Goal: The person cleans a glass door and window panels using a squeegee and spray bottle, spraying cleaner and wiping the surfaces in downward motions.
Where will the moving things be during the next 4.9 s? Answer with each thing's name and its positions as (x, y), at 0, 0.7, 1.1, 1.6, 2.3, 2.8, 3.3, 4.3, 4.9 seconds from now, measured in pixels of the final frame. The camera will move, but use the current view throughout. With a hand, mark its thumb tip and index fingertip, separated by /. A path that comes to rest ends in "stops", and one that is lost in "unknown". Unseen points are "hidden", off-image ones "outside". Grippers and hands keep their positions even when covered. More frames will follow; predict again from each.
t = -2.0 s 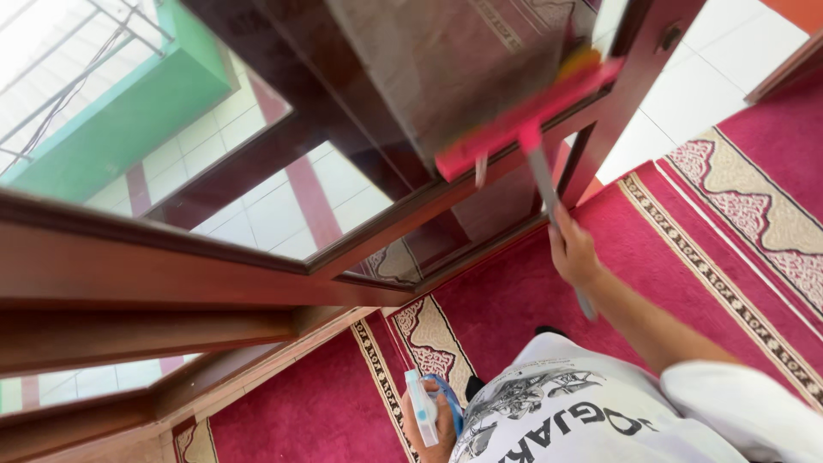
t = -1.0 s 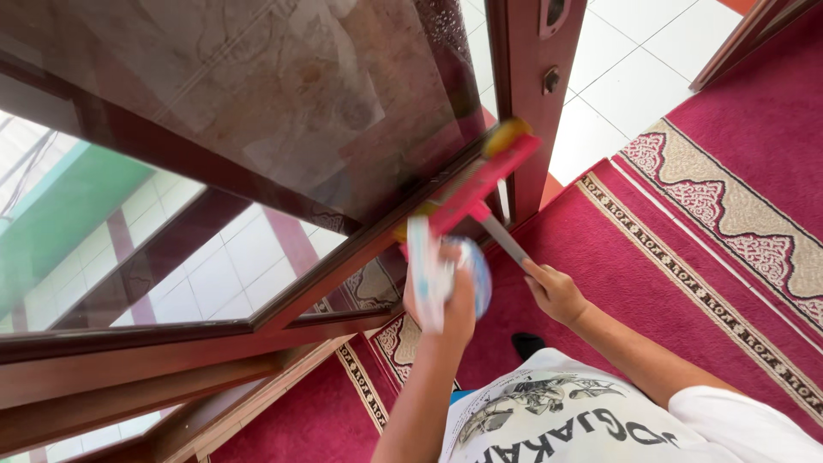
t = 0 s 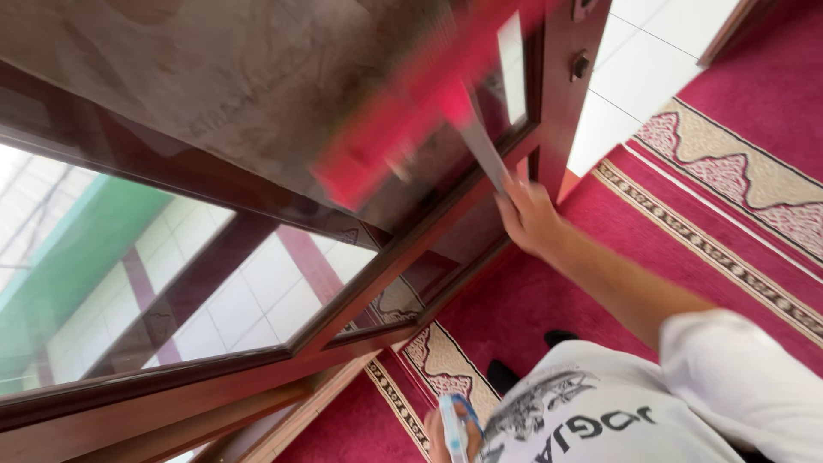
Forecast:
pink squeegee with grey handle: (459, 112) (480, 175) (484, 126) (424, 67) (417, 157) (448, 228) (366, 131) (391, 244) (253, 223)
spray bottle of blue cleaner: (457, 426) (463, 404) (472, 403) (474, 397) (468, 404) (464, 417) (471, 430) outside outside
left hand: (471, 414)/(448, 399) (480, 397)/(455, 375) (485, 395)/(464, 376) (489, 392)/(470, 370) (480, 400)/(458, 377) (476, 412)/(453, 393) (483, 424)/(457, 407) outside/(410, 453) outside/(404, 461)
right hand: (501, 199)/(499, 172) (520, 246)/(518, 224) (508, 208)/(507, 185) (472, 184)/(472, 152) (460, 238)/(456, 219) (492, 290)/(488, 271) (401, 218)/(398, 191) (427, 323)/(423, 297) (284, 272)/(270, 247)

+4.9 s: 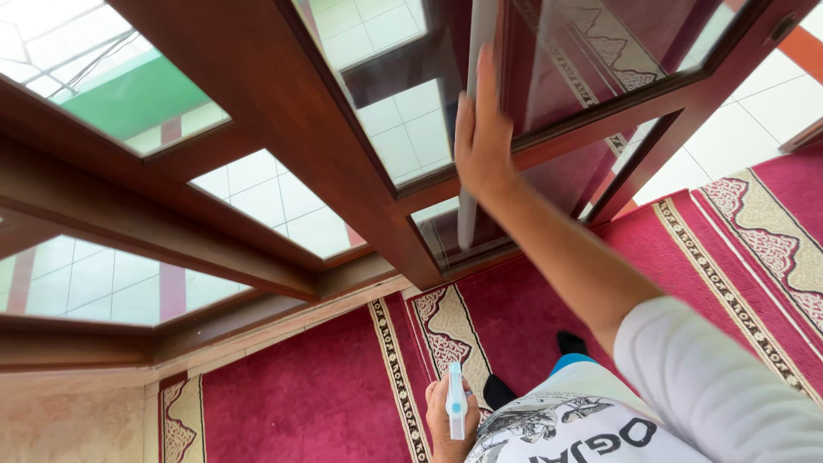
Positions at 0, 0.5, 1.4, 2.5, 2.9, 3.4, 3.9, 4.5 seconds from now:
pink squeegee with grey handle: (484, 23) (470, 111) (558, 29) (549, 69) (528, 101) (548, 113) (540, 10) (477, 162)
spray bottle of blue cleaner: (457, 400) (458, 402) (476, 385) (474, 386) (474, 385) (482, 382) (492, 377) (511, 376)
left hand: (472, 399)/(455, 371) (473, 397)/(458, 373) (490, 383)/(476, 359) (487, 383)/(472, 359) (487, 383)/(471, 358) (494, 382)/(481, 354) (504, 378)/(488, 348) (519, 375)/(502, 350)
right hand: (467, 102)/(491, 55) (485, 220)/(490, 187) (541, 103)/(563, 62) (531, 179)/(544, 149) (538, 204)/(546, 175) (543, 211)/(554, 184) (519, 92)/(545, 50) (524, 235)/(519, 215)

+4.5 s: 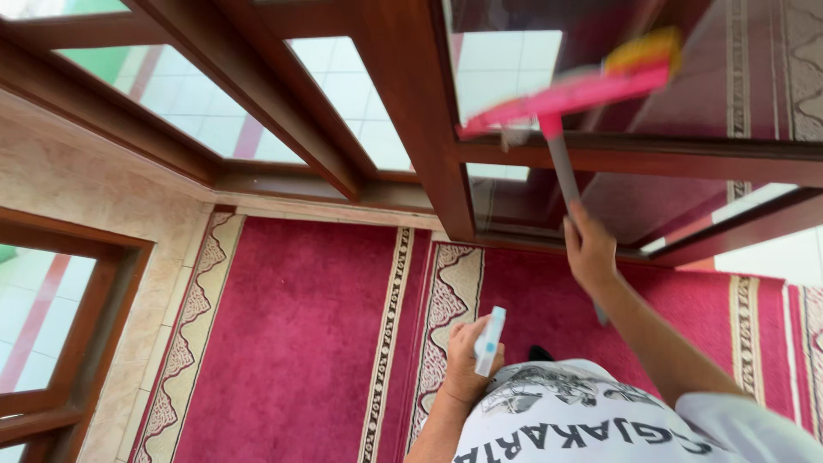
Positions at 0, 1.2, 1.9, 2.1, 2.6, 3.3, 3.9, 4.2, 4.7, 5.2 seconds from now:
pink squeegee with grey handle: (552, 130) outside outside outside (644, 28) (573, 102) (545, 159) outside (525, 142) (586, 87)
spray bottle of blue cleaner: (490, 342) (491, 354) (505, 353) (507, 357) (521, 344) (492, 338) (483, 334) (482, 330) stops
left hand: (498, 346)/(492, 317) (504, 357)/(503, 329) (517, 355)/(511, 327) (519, 359)/(513, 331) (531, 347)/(530, 317) (503, 344)/(503, 314) (494, 340)/(492, 309) (493, 336)/(494, 306) stops
right hand: (566, 223)/(571, 200) (784, 132)/outside (748, 102)/(818, 78) (693, 149)/(751, 127) (617, 167)/(642, 133) (547, 206)/(564, 183) (531, 245)/(543, 222) (528, 137)/(545, 107) (523, 241)/(536, 216) (551, 200)/(571, 175)

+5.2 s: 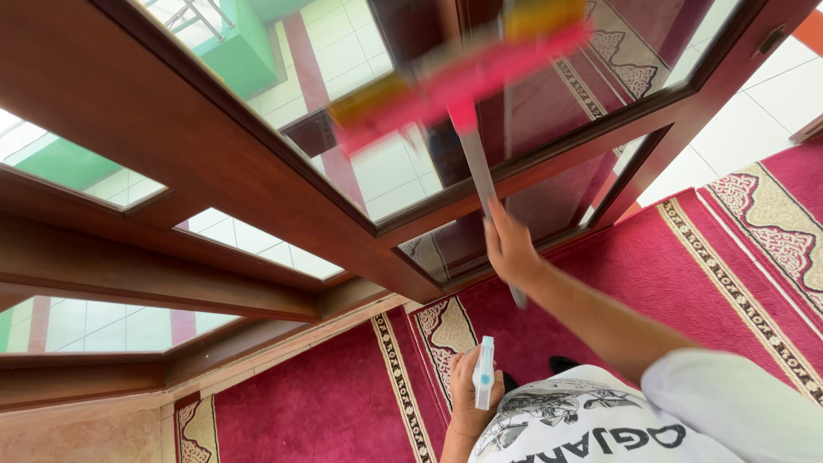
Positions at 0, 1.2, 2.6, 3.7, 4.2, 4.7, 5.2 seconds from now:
pink squeegee with grey handle: (464, 122) (563, 125) (247, 241) (288, 292) (181, 295) (196, 309) (63, 341)
spray bottle of blue cleaner: (484, 373) (531, 383) outside (29, 435) outside outside outside
left hand: (497, 376)/(484, 346) (541, 383)/(521, 358) outside (35, 420)/(20, 412) outside outside outside
right hand: (487, 226)/(491, 199) (562, 228)/(569, 197) (305, 286)/(281, 278) (291, 265)/(293, 266) (180, 313)/(179, 276) (185, 328)/(202, 324) (62, 361)/(58, 341)

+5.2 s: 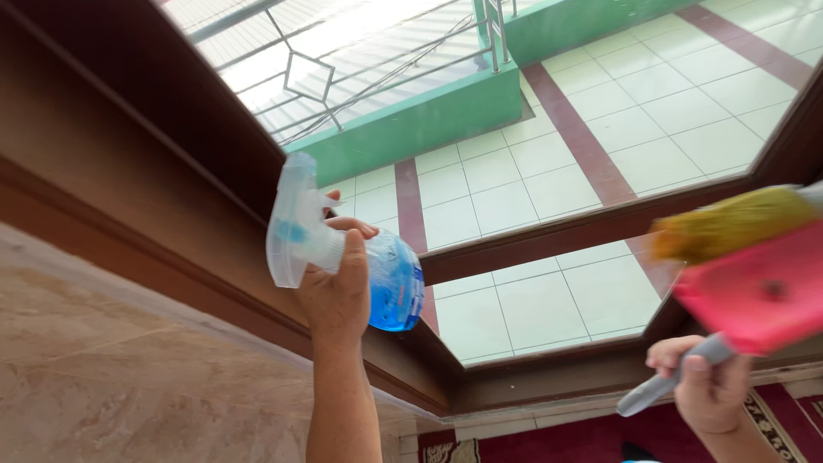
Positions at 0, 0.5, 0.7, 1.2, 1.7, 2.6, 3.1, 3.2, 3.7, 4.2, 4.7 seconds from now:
pink squeegee with grey handle: (739, 328) (745, 222) (724, 227) (665, 26) (659, 167) (663, 130) (527, 64) (515, 152) (442, 270) (515, 249) (605, 200)
spray bottle of blue cleaner: (354, 257) (459, 220) (461, 237) (480, 446) (470, 447) (475, 454) (455, 457) (451, 457) outside outside outside
left hand: (356, 231)/(369, 227) (491, 220)/(469, 170) (492, 241)/(482, 216) (492, 455)/(483, 428) (491, 456)/(487, 432) (489, 459)/(480, 442) (467, 462)/(459, 435) (460, 462)/(451, 433) outside/(450, 439) outside/(475, 458) outside/(484, 457)
right hand: (693, 358)/(716, 326) (629, 329)/(656, 299) (631, 337)/(669, 305) (636, 179)/(666, 129) (620, 277)/(648, 253) (595, 250)/(626, 226) (507, 193)/(524, 155) (500, 258)/(513, 237) (418, 116)/(408, 83) (524, 334)/(528, 307) (589, 298)/(606, 270)

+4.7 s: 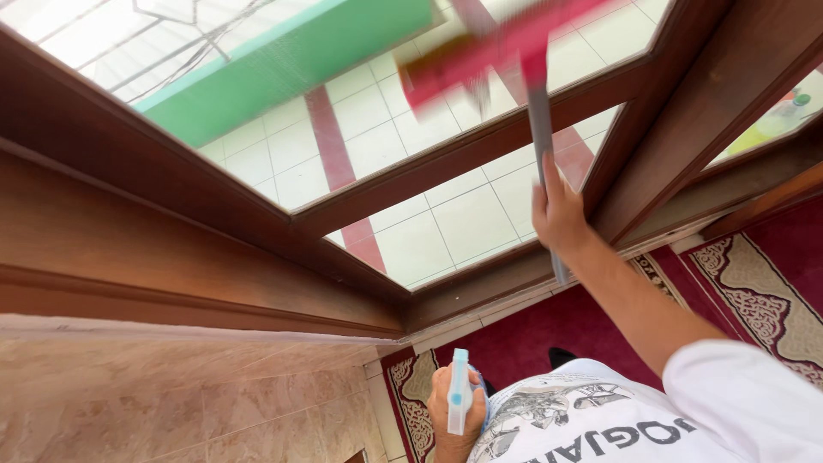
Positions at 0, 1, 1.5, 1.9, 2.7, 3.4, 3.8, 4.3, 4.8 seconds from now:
pink squeegee with grey handle: (535, 75) (572, 108) (535, 40) (486, 37) (374, 43) (356, 59) (387, 34) (345, 0) (157, 5)
spray bottle of blue cleaner: (463, 392) (467, 387) (472, 384) (472, 374) (510, 337) (515, 336) (516, 319) (513, 331) (563, 315)
left hand: (480, 387)/(469, 366) (482, 382)/(473, 366) (486, 379)/(481, 359) (484, 369)/(474, 347) (521, 328)/(515, 302) (516, 314)/(507, 276) (532, 307)/(514, 275) (515, 332)/(484, 282) (387, 268)/(338, 251)
right hand: (536, 186)/(549, 151) (559, 207)/(575, 177) (523, 157)/(546, 122) (502, 168)/(517, 132) (443, 208)/(436, 154) (458, 201)/(437, 175) (503, 350)/(535, 256) (496, 337)/(521, 271) (553, 324)/(573, 262)

